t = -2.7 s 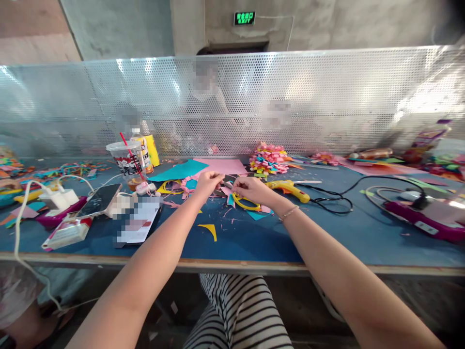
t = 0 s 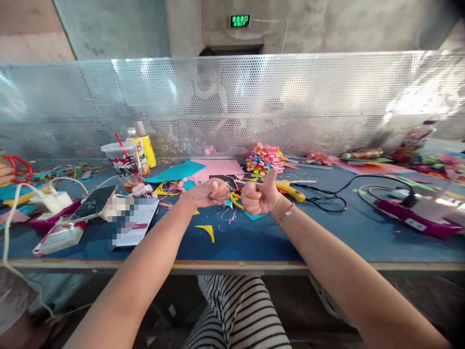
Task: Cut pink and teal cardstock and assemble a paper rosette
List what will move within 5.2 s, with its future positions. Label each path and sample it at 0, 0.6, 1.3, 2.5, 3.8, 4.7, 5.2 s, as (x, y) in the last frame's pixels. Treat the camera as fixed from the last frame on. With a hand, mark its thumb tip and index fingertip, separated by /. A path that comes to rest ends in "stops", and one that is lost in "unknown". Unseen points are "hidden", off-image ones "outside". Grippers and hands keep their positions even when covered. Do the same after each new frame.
pink and teal ribbon strip: (228, 203) (228, 203) (227, 202) (228, 200) (228, 192) (227, 192) (219, 187)
yellow hot glue gun: (288, 189) (288, 189) (288, 189) (288, 189) (288, 189) (288, 189) (274, 173)
left hand: (219, 182)/(211, 193) (222, 196)/(223, 195) (228, 206)/(223, 202) (230, 201)/(226, 202) (231, 194)/(228, 193) (232, 193)/(226, 195) (224, 186)/(221, 188)
right hand: (269, 165)/(257, 194) (237, 186)/(248, 192) (241, 200)/(243, 190) (241, 193)/(238, 191) (232, 188)/(232, 185) (229, 189)/(229, 189) unknown

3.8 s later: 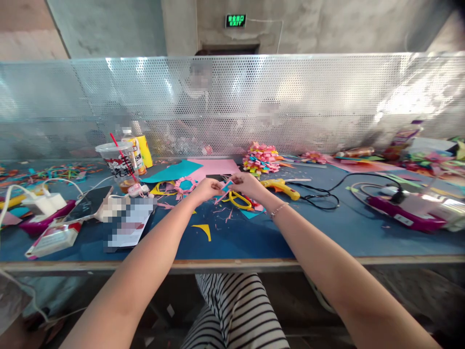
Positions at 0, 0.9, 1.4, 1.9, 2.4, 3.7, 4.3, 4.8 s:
pink and teal ribbon strip: (224, 191) (223, 191) (215, 186) (214, 181) (216, 180) (209, 177) (225, 179) (228, 183)
yellow hot glue gun: (280, 187) (280, 187) (269, 172) (260, 161) (246, 165) hidden (287, 186) (287, 186)
left hand: (227, 193)/(224, 192) (228, 192)/(223, 194) (221, 185)/(217, 187) (217, 181)/(213, 185) (218, 182)/(216, 182) (210, 174)/(207, 173) (203, 177)/(198, 179) (191, 184)/(187, 178)

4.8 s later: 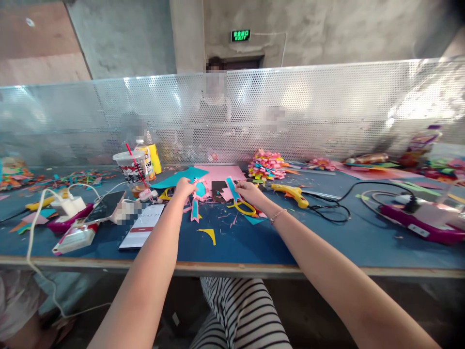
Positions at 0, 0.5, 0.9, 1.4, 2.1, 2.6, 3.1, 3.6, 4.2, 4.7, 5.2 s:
pink and teal paper rosette: (200, 189) (213, 172) (215, 171) (215, 171) (215, 171) (217, 171) (223, 173) (225, 184) (223, 185) (222, 185) (219, 182)
left hand: (197, 190)/(194, 184) (209, 173)/(204, 171) (212, 172)/(207, 170) (213, 171)/(207, 171) (212, 172)/(206, 170) (215, 173)/(209, 173) (220, 175)/(214, 171) (216, 181)/(218, 181) stops
right hand: (235, 190)/(236, 193) (231, 191)/(235, 190) (230, 192)/(227, 189) (228, 192)/(227, 187) (230, 190)/(228, 186) (233, 191)/(229, 183) (231, 183)/(235, 184) (243, 181)/(236, 180) (244, 187)/(231, 186) (244, 189)/(229, 187) (241, 186)/(229, 187)

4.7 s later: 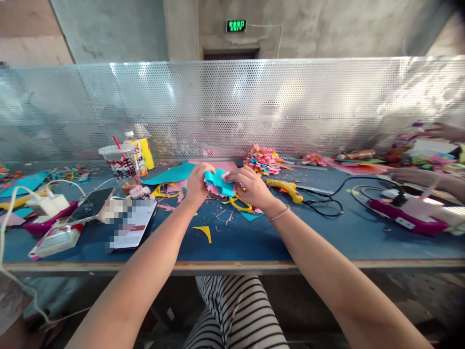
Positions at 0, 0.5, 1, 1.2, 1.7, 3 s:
pink and teal paper rosette: (219, 181) (215, 178) (214, 167) (213, 168) (213, 168) (221, 171)
left hand: (215, 177)/(215, 176) (215, 176)/(213, 174) (212, 168)/(207, 169) (211, 169)/(205, 171) (211, 169)/(206, 168) (221, 176)/(217, 172)
right hand: (241, 185)/(226, 183) (238, 181)/(226, 182) (231, 177)/(230, 170) (228, 181)/(227, 178) (228, 187)/(226, 181) (227, 181)/(230, 182)

